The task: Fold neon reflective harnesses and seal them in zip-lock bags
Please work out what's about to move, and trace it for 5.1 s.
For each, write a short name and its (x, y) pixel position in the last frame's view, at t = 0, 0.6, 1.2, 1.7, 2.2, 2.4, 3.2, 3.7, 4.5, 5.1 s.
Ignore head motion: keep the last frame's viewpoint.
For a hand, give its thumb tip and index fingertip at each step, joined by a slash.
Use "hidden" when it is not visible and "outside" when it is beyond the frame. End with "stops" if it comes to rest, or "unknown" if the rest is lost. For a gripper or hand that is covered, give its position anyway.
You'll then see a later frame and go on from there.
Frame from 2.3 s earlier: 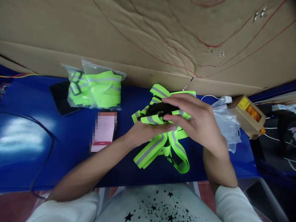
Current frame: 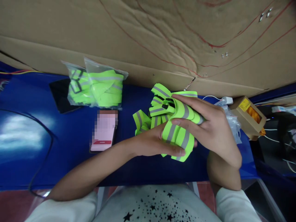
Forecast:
neon reflective harness: (180, 129) (179, 131) (178, 130) (182, 130) (186, 136) (174, 128) (178, 123) (197, 122) (180, 109) (174, 119)
left hand: (193, 157)/(193, 148) (182, 149)/(182, 152) (184, 152)/(184, 147) (183, 152)/(186, 149) (178, 154)/(172, 152) (178, 141)/(173, 140) (184, 151)/(188, 138) (180, 147)/(173, 155) (182, 134)/(178, 130) (171, 139)/(168, 140)
right hand: (171, 123)/(170, 100) (177, 110)/(171, 103) (167, 127)/(168, 103) (181, 119)/(180, 121) (183, 121)/(173, 127) (175, 110)/(171, 101) (174, 113)/(177, 91) (211, 97)/(191, 110) (182, 115)/(184, 89) (180, 106)/(175, 110)

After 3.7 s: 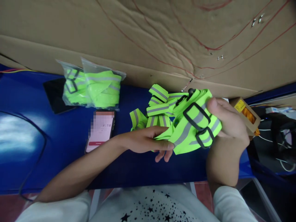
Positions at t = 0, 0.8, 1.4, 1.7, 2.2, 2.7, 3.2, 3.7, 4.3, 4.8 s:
neon reflective harness: (193, 122) (177, 110) (171, 120) (173, 121) (174, 109) (167, 113) (167, 118) (161, 109) (151, 109) (141, 105)
left hand: (176, 148)/(170, 156) (178, 135)/(175, 131) (168, 139)/(165, 140) (169, 142)/(164, 141) (158, 115)/(147, 109) (160, 153)/(160, 77) (170, 141)/(167, 108) (170, 112)/(159, 100) (159, 105)/(153, 99) (160, 110)/(139, 90)
right hand: (206, 98)/(188, 111) (179, 115)/(180, 89) (176, 106)/(172, 110) (177, 103)/(172, 107) (179, 103)/(178, 94) (160, 131)/(167, 107) (169, 123)/(182, 86) (170, 104)/(175, 93) (164, 124)/(153, 104) (145, 144)/(144, 116)

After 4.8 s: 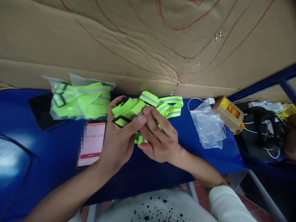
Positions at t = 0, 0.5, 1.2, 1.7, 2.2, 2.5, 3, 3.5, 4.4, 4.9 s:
neon reflective harness: (129, 113) (142, 120) (165, 142) (163, 134) (161, 133) (158, 128) (158, 125) (161, 124) (168, 123) (167, 120)
clear zip-lock bag: (208, 126) (208, 127) (172, 109) (173, 109) (178, 108) (175, 107) (170, 100) (160, 92) (149, 102) (154, 102)
left hand: (146, 115)/(126, 99) (153, 119)/(141, 107) (168, 153)/(171, 135) (164, 143)/(162, 123) (165, 142)/(161, 121) (163, 138)/(156, 122) (163, 134)/(153, 116) (168, 135)/(157, 113) (167, 131)/(163, 114) (170, 135)/(165, 121)
right hand: (135, 148)/(132, 123) (200, 107)/(197, 115) (169, 126)/(166, 122) (172, 129)/(166, 122) (171, 134)/(165, 126) (167, 142)/(159, 129) (165, 141)/(160, 131) (162, 135)/(160, 125) (166, 139)/(170, 120) (170, 142)/(172, 115)

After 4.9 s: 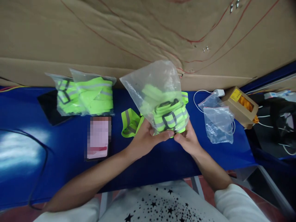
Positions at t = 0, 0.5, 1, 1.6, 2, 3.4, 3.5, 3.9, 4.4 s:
neon reflective harness: (170, 115) (165, 116) (163, 138) (161, 143) (155, 148) (157, 153) (157, 153) (158, 151) (158, 154)
clear zip-lock bag: (156, 96) (166, 114) (170, 144) (162, 139) (157, 143) (158, 149) (158, 149) (160, 147) (160, 151)
left hand: (174, 131)/(168, 116) (177, 135)/(177, 124) (177, 155)/(175, 112) (163, 126)/(169, 124) (160, 129)/(164, 130) (166, 133)/(170, 135) (166, 133)/(171, 135) (165, 132)/(165, 133) (166, 134)/(167, 136)
right hand: (174, 138)/(176, 109) (173, 123)/(177, 113) (195, 137)/(181, 129) (178, 126)/(178, 126) (176, 128)/(176, 129) (172, 136)/(173, 136) (172, 136)/(173, 136) (171, 136)/(173, 135) (170, 138)/(170, 138)

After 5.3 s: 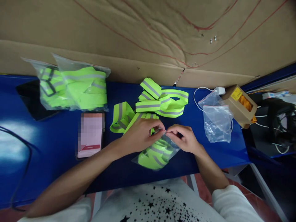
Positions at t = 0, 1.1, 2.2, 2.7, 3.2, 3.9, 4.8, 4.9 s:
neon reflective harness: (155, 155) (202, 119) outside outside (17, 86) stops
clear zip-lock bag: (156, 152) (203, 117) outside outside (12, 83) stops
neon reflective harness: (131, 118) (131, 118) (131, 118) (131, 118) (131, 118) (136, 122) (149, 168) (151, 175)
left hand: (164, 132)/(164, 133) (119, 155)/(125, 141) outside unknown
right hand: (167, 136)/(166, 136) (206, 103)/(196, 103) (183, 125)/(180, 117) (186, 122)/(182, 117) (218, 116)/(229, 109) (181, 132)/(180, 120) (156, 162)/(152, 146) (161, 161)/(148, 160)

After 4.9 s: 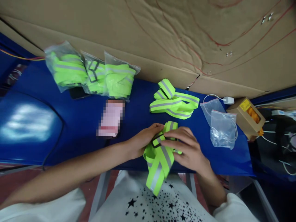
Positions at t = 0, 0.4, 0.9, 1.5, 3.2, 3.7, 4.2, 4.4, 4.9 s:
neon reflective harness: (160, 157) (168, 116) (170, 123) (171, 119) hidden hidden (170, 140) (172, 144) (171, 144)
left hand: (165, 125)/(165, 129) (149, 138)/(151, 129) (160, 159)/(164, 154) (170, 158)/(174, 146) unknown
right hand: (170, 147)/(162, 141) (190, 119)/(193, 107) (170, 168)/(168, 151) (177, 159)/(175, 161) unknown

